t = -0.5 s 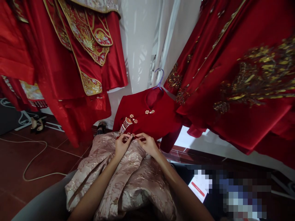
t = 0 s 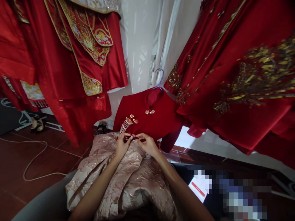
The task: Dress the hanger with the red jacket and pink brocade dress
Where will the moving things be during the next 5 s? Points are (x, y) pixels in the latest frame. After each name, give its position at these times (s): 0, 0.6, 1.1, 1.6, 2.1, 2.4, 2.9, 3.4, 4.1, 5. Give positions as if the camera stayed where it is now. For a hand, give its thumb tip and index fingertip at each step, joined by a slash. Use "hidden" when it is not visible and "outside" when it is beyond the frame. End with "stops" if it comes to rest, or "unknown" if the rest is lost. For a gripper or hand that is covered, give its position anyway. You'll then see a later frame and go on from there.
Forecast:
left hand: (132, 138)/(131, 137) (132, 138)/(130, 137) (132, 137)/(131, 137) (133, 137)/(132, 136) (133, 137)/(133, 137) (133, 137)/(133, 136) (139, 125)/(139, 129) (137, 119)/(137, 120) (152, 115)/(153, 113) (154, 112)/(153, 110)
right hand: (138, 141)/(136, 137) (138, 141)/(136, 138) (138, 141)/(137, 136) (138, 141)/(137, 136) (138, 141)/(137, 136) (138, 141)/(137, 136) (145, 136)/(148, 136) (146, 135)/(151, 137) (147, 135)/(154, 139) (157, 111)/(159, 107)

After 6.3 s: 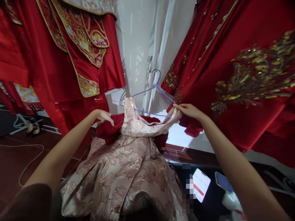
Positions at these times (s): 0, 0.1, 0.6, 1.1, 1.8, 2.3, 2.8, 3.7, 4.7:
pink brocade dress: (129, 166) (130, 165) (130, 166) (128, 166) (136, 169) (132, 169) (132, 170) (132, 168) (132, 164)
left hand: (115, 119)/(114, 117) (118, 117)/(116, 116) (130, 97)/(129, 102) (121, 111)/(118, 115) (159, 116)/(161, 112) (148, 119)/(153, 117) (145, 118)/(150, 117) (150, 126)/(150, 119) unknown
right hand: (174, 106)/(178, 112) (176, 105)/(176, 109) (178, 105)/(178, 105) (184, 117)/(184, 117) (178, 124)/(177, 125) (189, 123)/(189, 123) (189, 121)/(189, 120) (177, 102)/(177, 102) (179, 101)/(178, 103)

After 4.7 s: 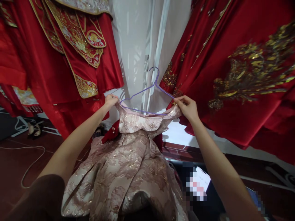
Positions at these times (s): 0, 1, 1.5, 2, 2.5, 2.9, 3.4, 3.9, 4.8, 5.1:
red velvet jacket with gold clasps: (112, 132) (110, 133) (110, 117) (129, 115) (127, 111) (137, 106) (144, 107) (146, 109) (145, 114) (145, 118)
pink brocade dress: (130, 164) (127, 164) (127, 164) (129, 165) (128, 166) (128, 166) (128, 166) (130, 168) (127, 174) (127, 174)
right hand: (176, 100)/(175, 101) (173, 102)/(173, 103) (173, 101)/(173, 103) (173, 99)/(173, 104) (148, 110)/(152, 108) (156, 103)/(159, 99) (184, 106)/(184, 103) (170, 103)/(173, 107) (146, 111)/(147, 107) (145, 113)/(146, 109)

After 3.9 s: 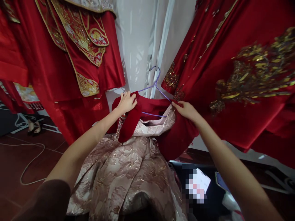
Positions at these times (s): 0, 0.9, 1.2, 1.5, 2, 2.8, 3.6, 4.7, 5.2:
red velvet jacket with gold clasps: (147, 109) (147, 114) (147, 117) (146, 119) (146, 119) (146, 120) stops
pink brocade dress: (130, 168) (128, 174) stops
left hand: (136, 101)/(135, 99) (141, 100)/(141, 105) (142, 105)/(145, 107) (142, 108)/(141, 110) (146, 112)/(144, 115) (144, 116)/(145, 118) stops
right hand: (171, 104)/(174, 108) (147, 111)/(149, 107) (146, 113)/(147, 109) (146, 113)/(147, 110) (147, 112)/(147, 109) (147, 115)/(147, 110) (146, 114)/(147, 110) (148, 115)/(148, 111) (148, 116)/(150, 110)

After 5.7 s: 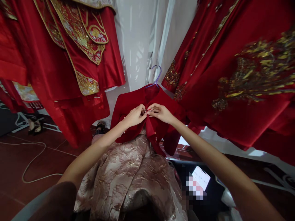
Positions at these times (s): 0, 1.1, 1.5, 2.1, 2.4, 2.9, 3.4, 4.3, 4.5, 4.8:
left hand: (147, 115)/(147, 112) (149, 113)/(148, 112) (150, 113)/(147, 111) (149, 114)/(149, 112) (148, 114)/(149, 113) (143, 117)/(144, 114) (145, 117)/(149, 117) (138, 122)/(138, 120) (136, 118)/(133, 112) (132, 117)/(131, 115)
right hand: (149, 114)/(149, 111) (151, 111)/(150, 107) (151, 111)/(150, 108) (151, 113)/(150, 109) (150, 113)/(151, 110) (148, 123)/(154, 113) (158, 128)/(155, 125) (144, 127)/(143, 123) (144, 127)/(144, 125) (146, 127)/(147, 126)

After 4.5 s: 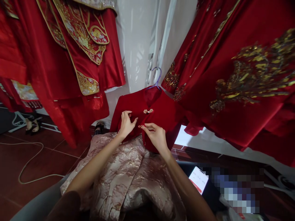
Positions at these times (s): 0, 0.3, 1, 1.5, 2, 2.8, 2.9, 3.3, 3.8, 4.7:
left hand: (137, 118)/(133, 112) (132, 116)/(131, 115) (131, 116)/(131, 116) (132, 118)/(132, 116) (131, 119)/(132, 118) (135, 138)/(135, 127) (134, 137)/(133, 126) (130, 136)/(124, 125) (129, 134)/(127, 127) (133, 136)/(132, 133)
right hand: (144, 127)/(144, 125) (146, 127)/(147, 125) (136, 117)/(134, 115) (135, 117)/(133, 116) (134, 117)/(133, 116) (142, 137)/(141, 133) (142, 139)/(142, 134) (140, 141)/(142, 137) stops

